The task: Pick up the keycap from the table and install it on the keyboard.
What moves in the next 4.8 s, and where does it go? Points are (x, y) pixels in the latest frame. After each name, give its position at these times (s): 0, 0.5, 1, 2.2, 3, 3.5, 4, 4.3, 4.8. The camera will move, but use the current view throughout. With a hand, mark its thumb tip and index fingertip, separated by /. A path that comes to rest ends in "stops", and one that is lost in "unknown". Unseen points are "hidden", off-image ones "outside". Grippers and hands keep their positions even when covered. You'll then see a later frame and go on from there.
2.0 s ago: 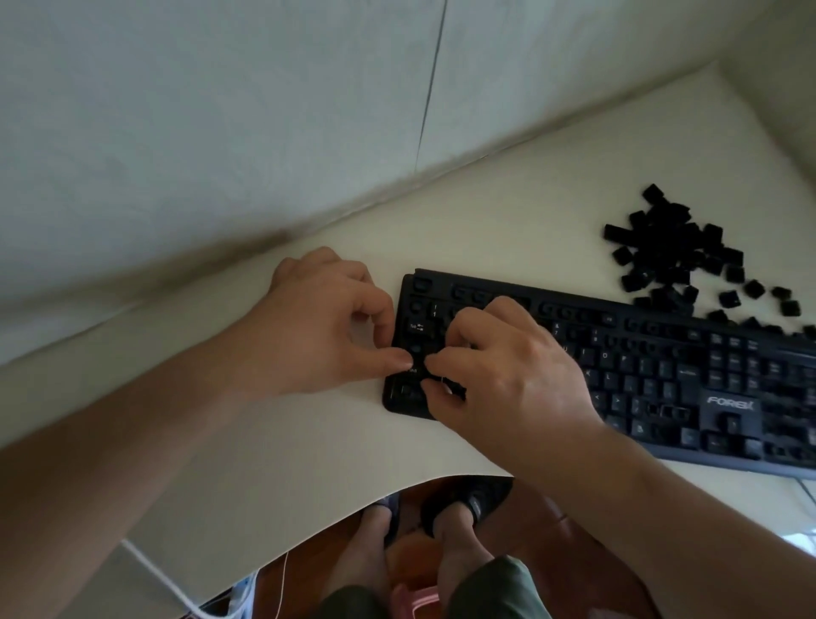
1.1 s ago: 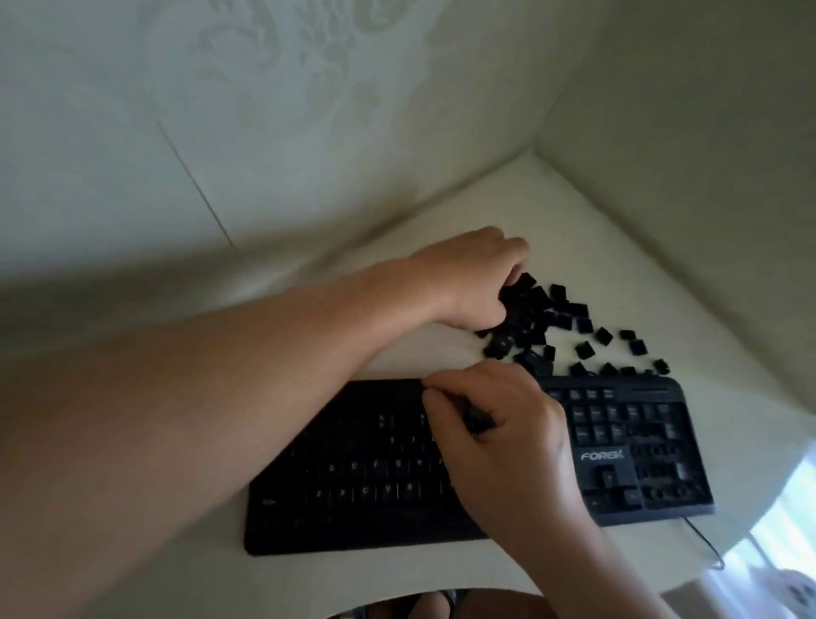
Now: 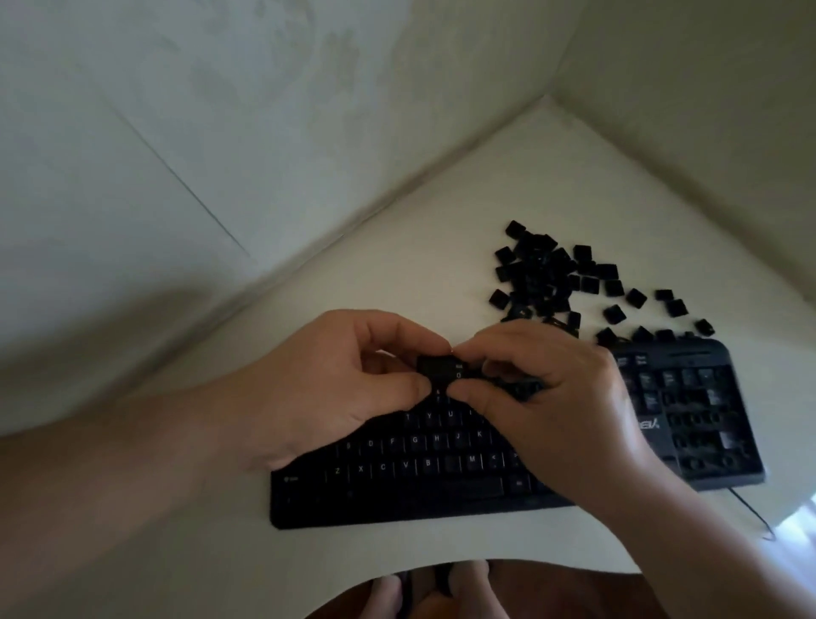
wide black keycap: (440, 370) (406, 385) (442, 417) (704, 469) (689, 460) (686, 465) (689, 465) (692, 461) (683, 467)
left hand: (421, 392)/(446, 358) (396, 417)/(395, 381) (424, 420)/(418, 426) (654, 479)/(686, 445) (655, 489)/(673, 436) (635, 487)/(676, 437) (645, 493)/(687, 440) (657, 498)/(688, 441) (654, 499)/(672, 445)
right hand: (459, 383)/(459, 354) (422, 394)/(417, 372) (443, 429)/(448, 394) (700, 482)/(695, 460) (689, 470)/(690, 458) (691, 471)/(686, 454) (695, 472)/(693, 460) (699, 475)/(704, 467) (691, 472)/(689, 465)

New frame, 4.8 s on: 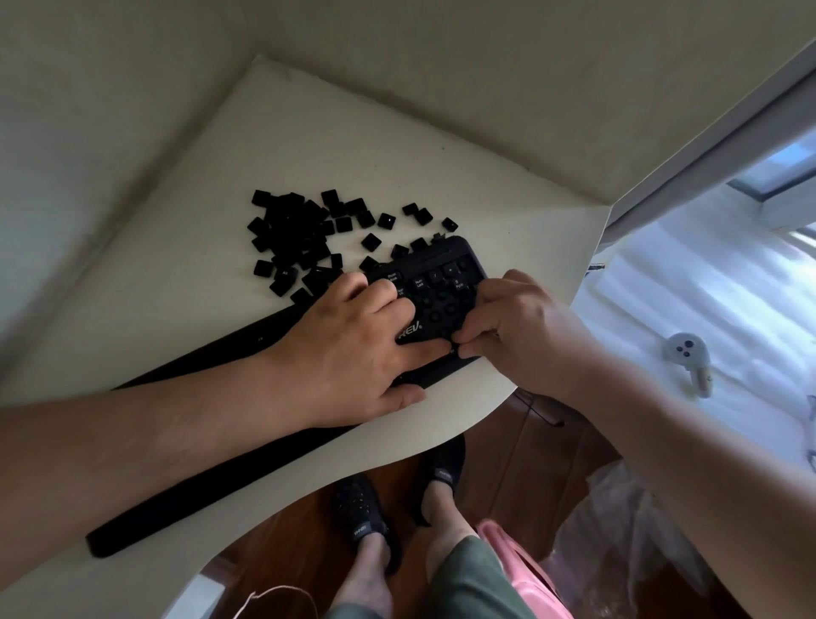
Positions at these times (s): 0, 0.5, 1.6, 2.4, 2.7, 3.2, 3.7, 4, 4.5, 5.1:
black keycap: (423, 217) (423, 217) (377, 231) (367, 257) (374, 264) (487, 236) (431, 301) (433, 302) hidden hidden
black keycap: (449, 225) (449, 225) (449, 225) (449, 225) (449, 225) (449, 225) (449, 225) (449, 225) (449, 225) (423, 215)
left hand: (420, 383)/(434, 334) (370, 292)/(387, 274) (361, 244)/(363, 215) (348, 260)/(361, 247) (358, 266)/(356, 245) (388, 292)/(408, 276) (405, 324)/(418, 297) (402, 327)/(418, 297) (413, 331)/(418, 299) (367, 268)/(385, 249)
right hand: (459, 348)/(452, 344) (456, 244)/(446, 237) (370, 245)/(367, 207) (364, 274)/(362, 226) (379, 269)/(369, 247) (492, 243)/(488, 228) (439, 306)/(429, 295) (435, 312)/(427, 300) (439, 302)/(430, 310) (441, 217)/(446, 209)

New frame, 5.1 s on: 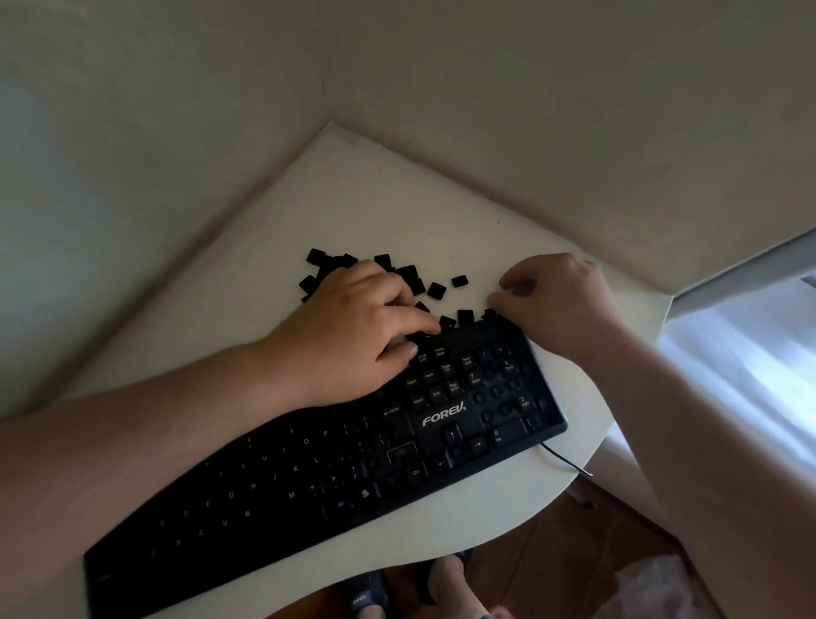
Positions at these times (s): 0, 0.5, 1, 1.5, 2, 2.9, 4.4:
black keycap: (480, 293) (455, 285) (447, 287) (380, 315) (370, 363) (359, 376) hidden
black keycap: (460, 281) (460, 281) (460, 281) (460, 281) (460, 281) (460, 281) (394, 316)
left hand: (417, 342)/(436, 323) (441, 302)/(428, 281) (440, 305)/(435, 288) (375, 327)/(381, 308) (327, 371)/(346, 359) (359, 372)/(358, 375) (374, 324)/(386, 292)
right hand: (494, 292)/(500, 284) (463, 279)/(450, 271) (459, 299)/(455, 280) (391, 324)/(379, 304) (382, 370)/(376, 358) (360, 380)/(356, 382) (402, 317)/(379, 328)

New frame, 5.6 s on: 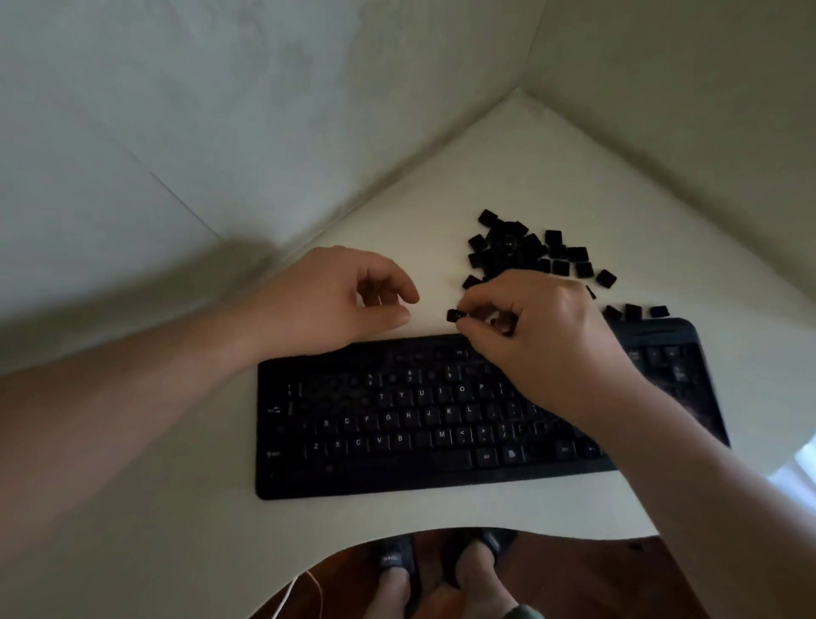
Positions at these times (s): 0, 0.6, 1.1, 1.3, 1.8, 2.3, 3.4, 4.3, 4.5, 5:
black keycap: (454, 314) (388, 354) (369, 355) (371, 359) stops
black keycap: hidden hidden hidden hidden hidden (496, 297) (351, 412) (388, 437) (348, 475) (327, 477)
left hand: (412, 313)/(419, 302) (336, 337)/(364, 332) (368, 355)/(365, 346) (370, 361)/(366, 344) (371, 345)/(369, 333) (371, 336)/(371, 333) (347, 411)/(341, 424) (287, 464)/(289, 457) (289, 480)/(279, 434) (314, 480)/(283, 429)
right hand: (463, 316)/(458, 313) (384, 356)/(384, 350) (367, 350)/(366, 348) (370, 355)/(371, 360) (424, 309)/(425, 304) (495, 299)/(490, 284) (358, 405)/(358, 365) (391, 439)/(395, 431) (352, 485)/(355, 472) (339, 471)/(337, 472)

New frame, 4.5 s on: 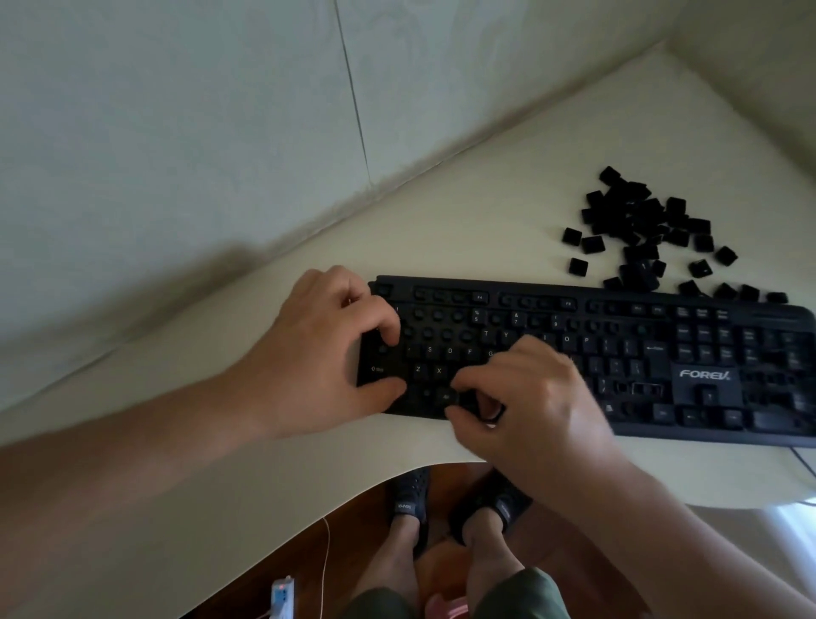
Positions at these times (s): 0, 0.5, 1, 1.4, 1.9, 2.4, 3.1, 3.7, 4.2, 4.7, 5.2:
black keycap: (449, 397) (428, 396) stops
black keycap: (578, 267) (578, 267) (578, 267) (574, 267) (575, 235) (596, 246) (604, 275) outside (780, 387) (765, 386) hidden
left hand: (399, 390)/(391, 347) (417, 395)/(393, 343) (426, 390)/(411, 330) (483, 295)/(481, 249) (561, 255)/(567, 213) (612, 252)/(619, 215) (606, 266)/(632, 238) (746, 335)/(775, 329) (783, 384)/(808, 365) (773, 387)/(802, 369) (756, 306)/(758, 297)
right hand: (456, 405)/(457, 395) (441, 392)/(436, 394) (446, 381)/(456, 414) (582, 252)/(579, 238) (591, 235)/(596, 218) (619, 254)/(628, 224) (623, 284)/(641, 253) outside outside/(805, 370) (802, 393)/(795, 388) (790, 284)/(783, 269)

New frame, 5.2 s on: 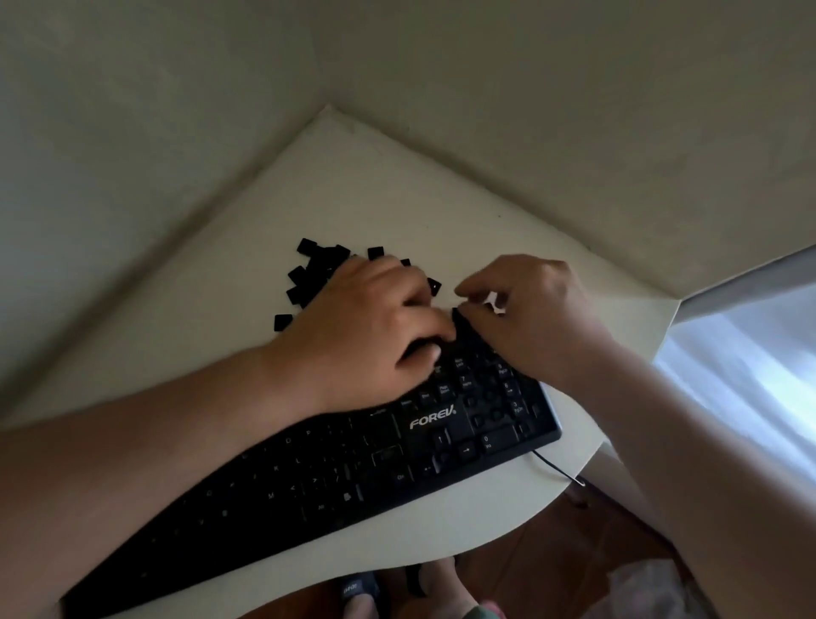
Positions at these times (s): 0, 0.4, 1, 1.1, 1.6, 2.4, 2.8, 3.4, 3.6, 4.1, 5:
black keycap: (433, 287) (433, 284) (412, 301) (412, 306) (412, 311) (367, 334) (339, 339) (400, 343) (364, 382) (317, 406) (313, 406)
left hand: (437, 342)/(446, 328) (380, 307)/(400, 299) (406, 311)/(397, 267) (404, 318)/(398, 271) (399, 319)/(410, 267) (360, 349)/(371, 305) (331, 339)/(318, 334) (296, 386)/(304, 384) (301, 401)/(312, 386) (304, 409)/(299, 387) (315, 402)/(302, 371)
right hand: (469, 304)/(459, 293) (442, 285)/(437, 279) (412, 313)/(411, 292) (414, 318)/(413, 300) (417, 323)/(419, 304) (382, 337)/(374, 323) (347, 331)/(341, 320) (399, 352)/(398, 329) (367, 394)/(362, 367) (312, 416)/(307, 392) (312, 417)/(322, 408)

